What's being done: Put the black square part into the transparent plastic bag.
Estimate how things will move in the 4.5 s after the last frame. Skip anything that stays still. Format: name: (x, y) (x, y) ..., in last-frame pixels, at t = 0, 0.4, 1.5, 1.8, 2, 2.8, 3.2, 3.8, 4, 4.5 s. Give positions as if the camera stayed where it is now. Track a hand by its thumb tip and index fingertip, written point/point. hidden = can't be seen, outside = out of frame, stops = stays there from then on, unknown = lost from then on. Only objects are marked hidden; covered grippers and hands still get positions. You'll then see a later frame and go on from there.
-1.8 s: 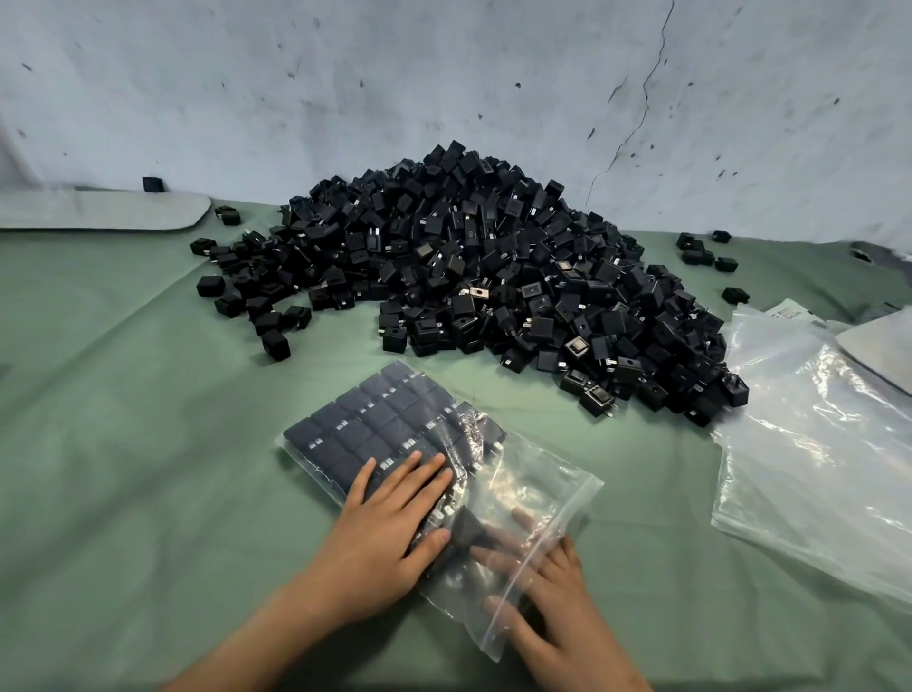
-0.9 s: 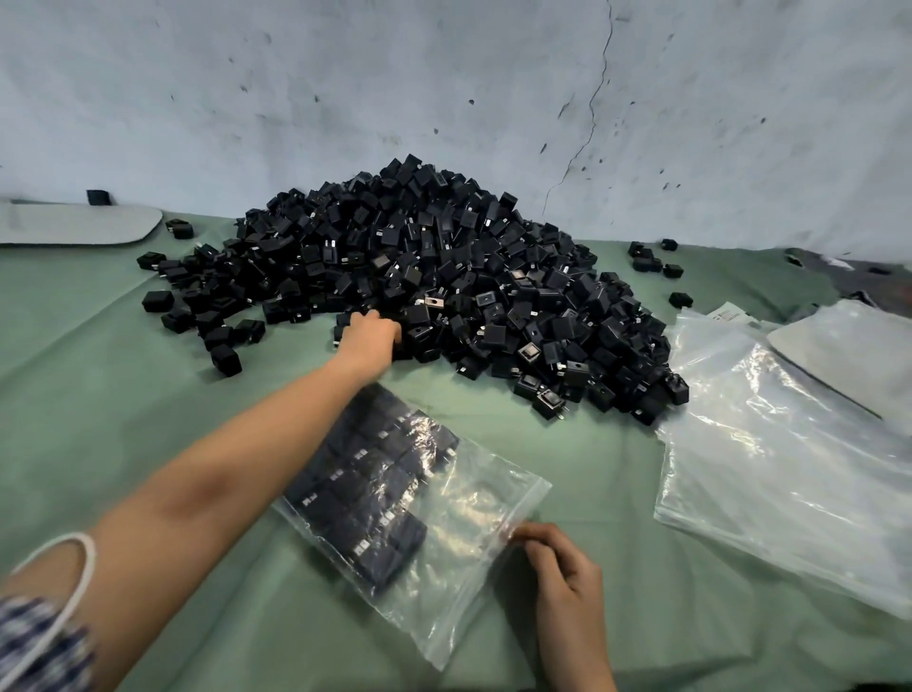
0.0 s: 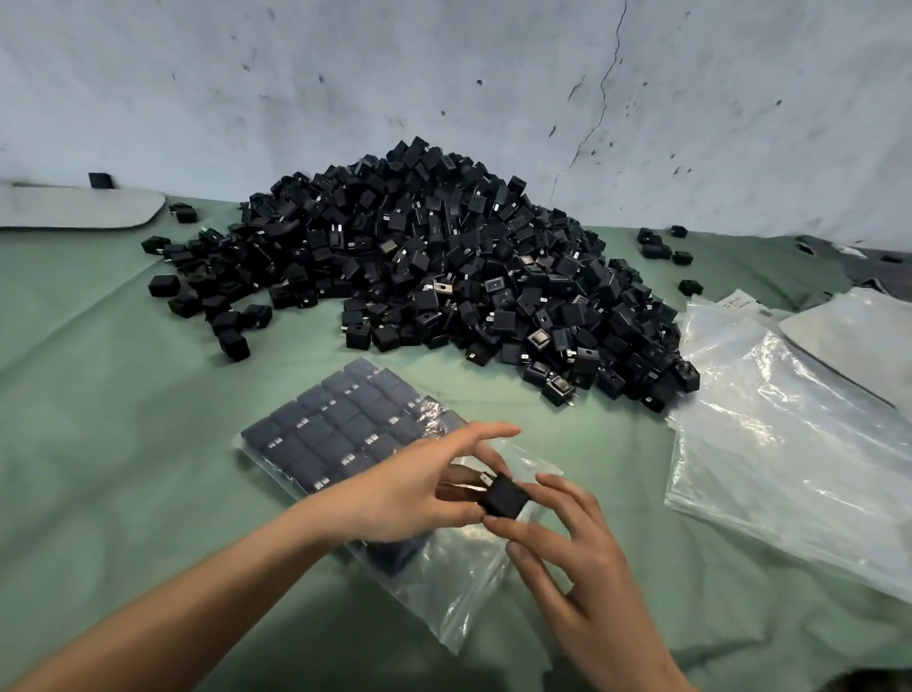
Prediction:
black square charger: (503, 497) (532, 542) (458, 503) hidden hidden hidden hidden hidden hidden hidden
black square charger: (557, 390) (557, 390) (557, 390) (557, 390) (553, 403) (531, 475) (520, 533) (478, 472) (486, 471) (467, 472)
left hand: (488, 507)/(524, 428) (429, 481)/(435, 422) (462, 498)/(476, 443) (552, 405)/(568, 369) (553, 400)/(574, 380) (503, 475)/(536, 454) (463, 464)/(454, 410) stops
right hand: (515, 534)/(485, 514) (542, 563)/(512, 552) (466, 526)/(449, 498) (520, 506)/(504, 516) (537, 502)/(530, 527) (528, 511)/(505, 494) (514, 566)/(494, 558) (469, 516)/(452, 484) (481, 510)/(466, 467) (469, 516)/(448, 503)

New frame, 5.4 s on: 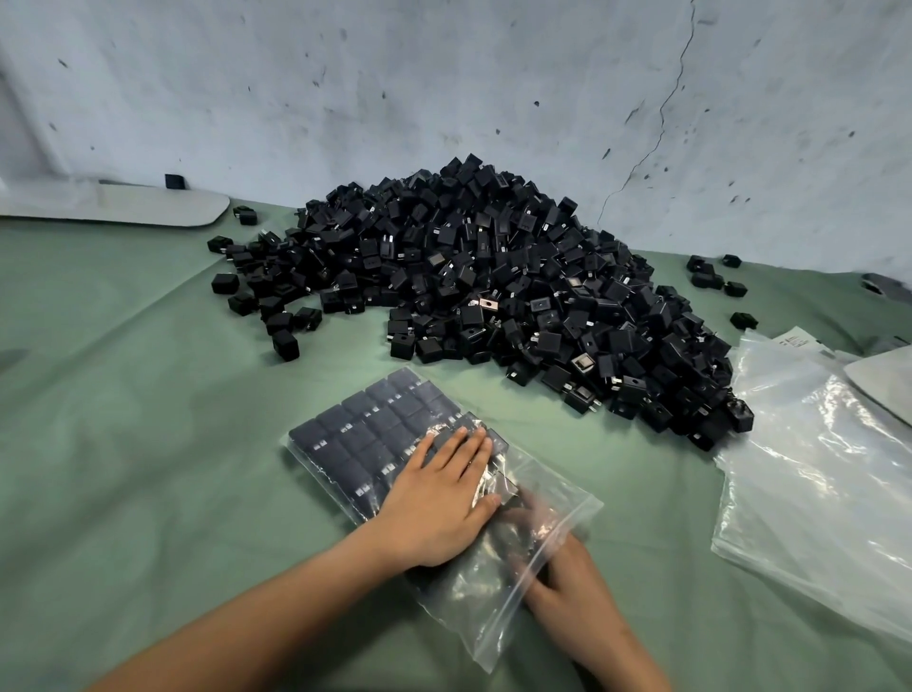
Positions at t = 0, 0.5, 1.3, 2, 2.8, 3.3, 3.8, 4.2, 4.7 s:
black square charger: hidden hidden (566, 443) (570, 557) (542, 494) (526, 476) (522, 471) stops
black square charger: hidden hidden hidden (468, 383) (468, 383) (468, 383) (468, 383) (472, 385) (487, 410)
left hand: (496, 487)/(490, 430) (500, 477)/(499, 421) (565, 471)/(576, 432) (562, 554)/(568, 550) (575, 547)/(543, 539) (514, 468)/(517, 421) (517, 459)/(529, 413) (479, 387)/(488, 383) (487, 404)/(510, 396)
right hand: (491, 545)/(486, 510) (521, 545)/(510, 508) (593, 535)/(577, 520) (589, 583)/(558, 594) (526, 551)/(518, 494) (516, 535)/(526, 472) (513, 531)/(519, 470) (511, 527)/(516, 472) (512, 530)/(506, 485)

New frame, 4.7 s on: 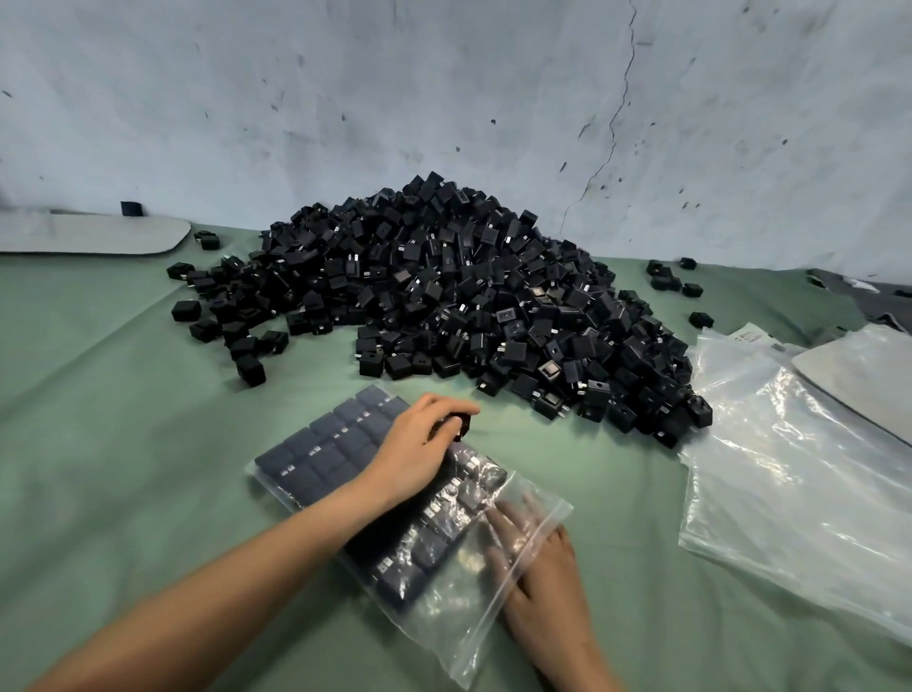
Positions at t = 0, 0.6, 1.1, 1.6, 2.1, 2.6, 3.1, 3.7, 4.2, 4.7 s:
black square charger: (455, 424) (473, 497) (510, 532) (522, 540) (473, 581) (432, 601) (433, 610) stops
black square charger: (492, 382) (492, 382) (492, 382) (492, 382) (492, 382) (492, 382) (492, 382) (495, 386) (525, 480) (501, 523)
left hand: (455, 418)/(478, 408) (518, 515)/(499, 482) (515, 531)/(514, 509) (531, 488)/(498, 534) (428, 480)/(424, 437) (437, 502)/(425, 446) (472, 455)/(465, 403) (493, 397)/(498, 389) (520, 495)/(491, 484) (535, 500)/(478, 516)
right hand: (485, 542)/(478, 497) (474, 548)/(480, 491) (523, 554)/(534, 553) (516, 587)/(497, 558) (473, 646)/(444, 609) (496, 636)/(442, 609) (514, 640)/(451, 621) (565, 572)/(543, 566) (524, 516)/(542, 484) (494, 559)/(481, 540)

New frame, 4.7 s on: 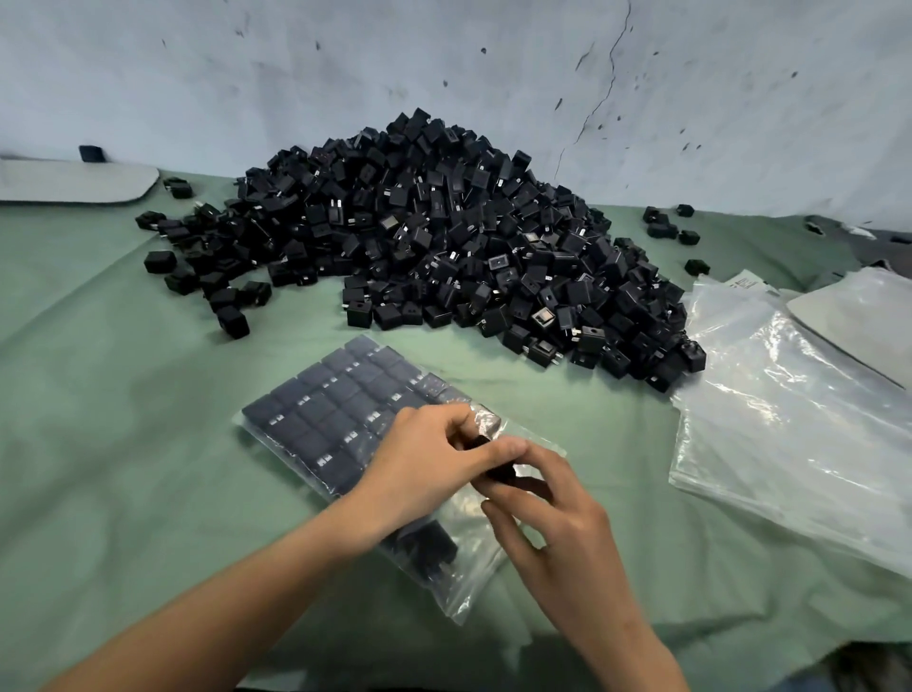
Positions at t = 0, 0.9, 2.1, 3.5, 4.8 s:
black square charger: (542, 351) (542, 351) (542, 351) (574, 420) (483, 503)
left hand: (530, 439)/(471, 458) (519, 513)/(501, 510) (508, 550)/(509, 462) (478, 494)/(456, 413) (477, 492)/(456, 412)
right hand: (488, 497)/(475, 479) (490, 545)/(479, 537) (568, 448)/(553, 448) (591, 404)/(591, 411) (491, 549)/(461, 521)

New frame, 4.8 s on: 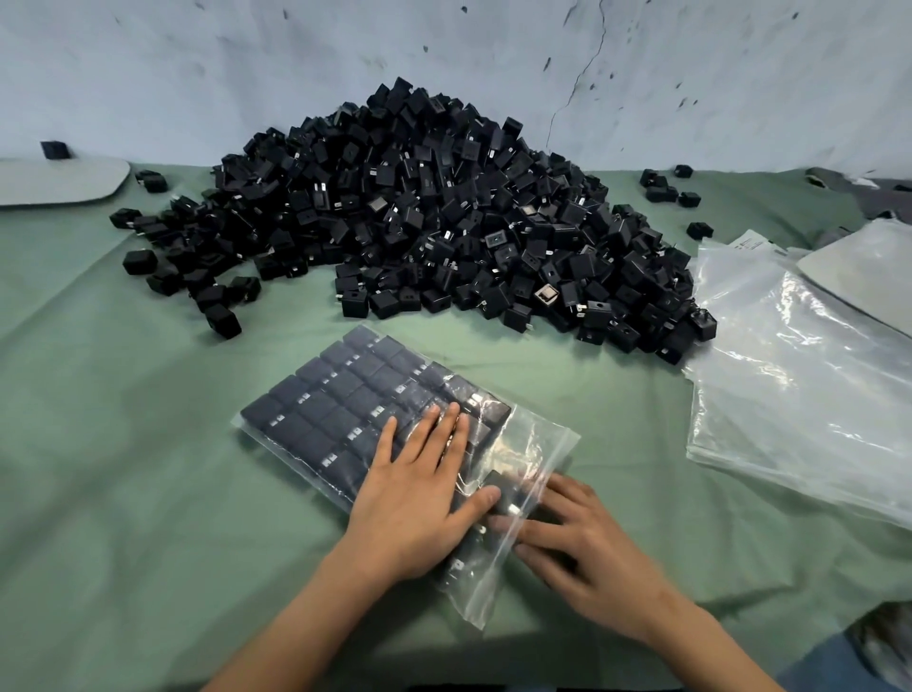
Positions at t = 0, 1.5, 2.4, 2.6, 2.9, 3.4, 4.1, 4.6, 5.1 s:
black square charger: (593, 331) (595, 320) (597, 427) (591, 481) (535, 488) (510, 457) hidden hidden hidden
left hand: (494, 486)/(465, 402) (501, 490)/(503, 420) (497, 489)/(470, 402) (496, 489)/(469, 403) (497, 488)/(470, 401) (496, 489)/(471, 403) (525, 503)/(525, 433) (507, 314)/(529, 286) (486, 320)/(486, 304)
right hand: (512, 542)/(478, 515) (588, 319)/(591, 297) (605, 443)/(590, 448) (607, 488)/(595, 512) (544, 506)/(526, 511) (533, 491)/(511, 482) (558, 484)/(533, 485) (616, 442)/(580, 451) (611, 445)/(583, 451)

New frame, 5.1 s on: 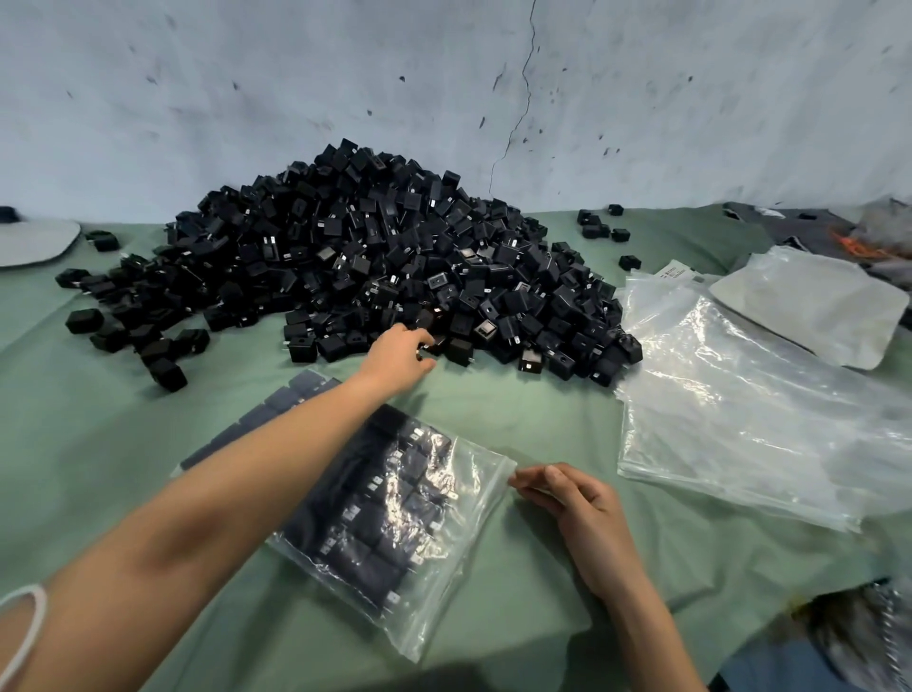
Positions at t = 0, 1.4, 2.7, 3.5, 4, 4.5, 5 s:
black square charger: (425, 350) (518, 488) (468, 470) hidden hidden hidden hidden
black square charger: hidden hidden hidden hidden hidden (469, 350) (485, 443)
handful of black square chargers: hidden hidden (473, 321) (464, 307) (512, 383) (526, 396) (526, 396)
left hand: (430, 357)/(430, 341) (507, 505)/(512, 439) (471, 467)/(474, 419) (502, 317)/(462, 269) (528, 371)/(517, 346) (462, 365)/(467, 347) (488, 465)/(485, 419)
right hand: (543, 468)/(516, 475) (543, 525)/(506, 509) (476, 501)/(460, 459) (523, 478)/(511, 492) (545, 474)/(527, 498) (545, 469)/(525, 494) (498, 457)/(497, 437)

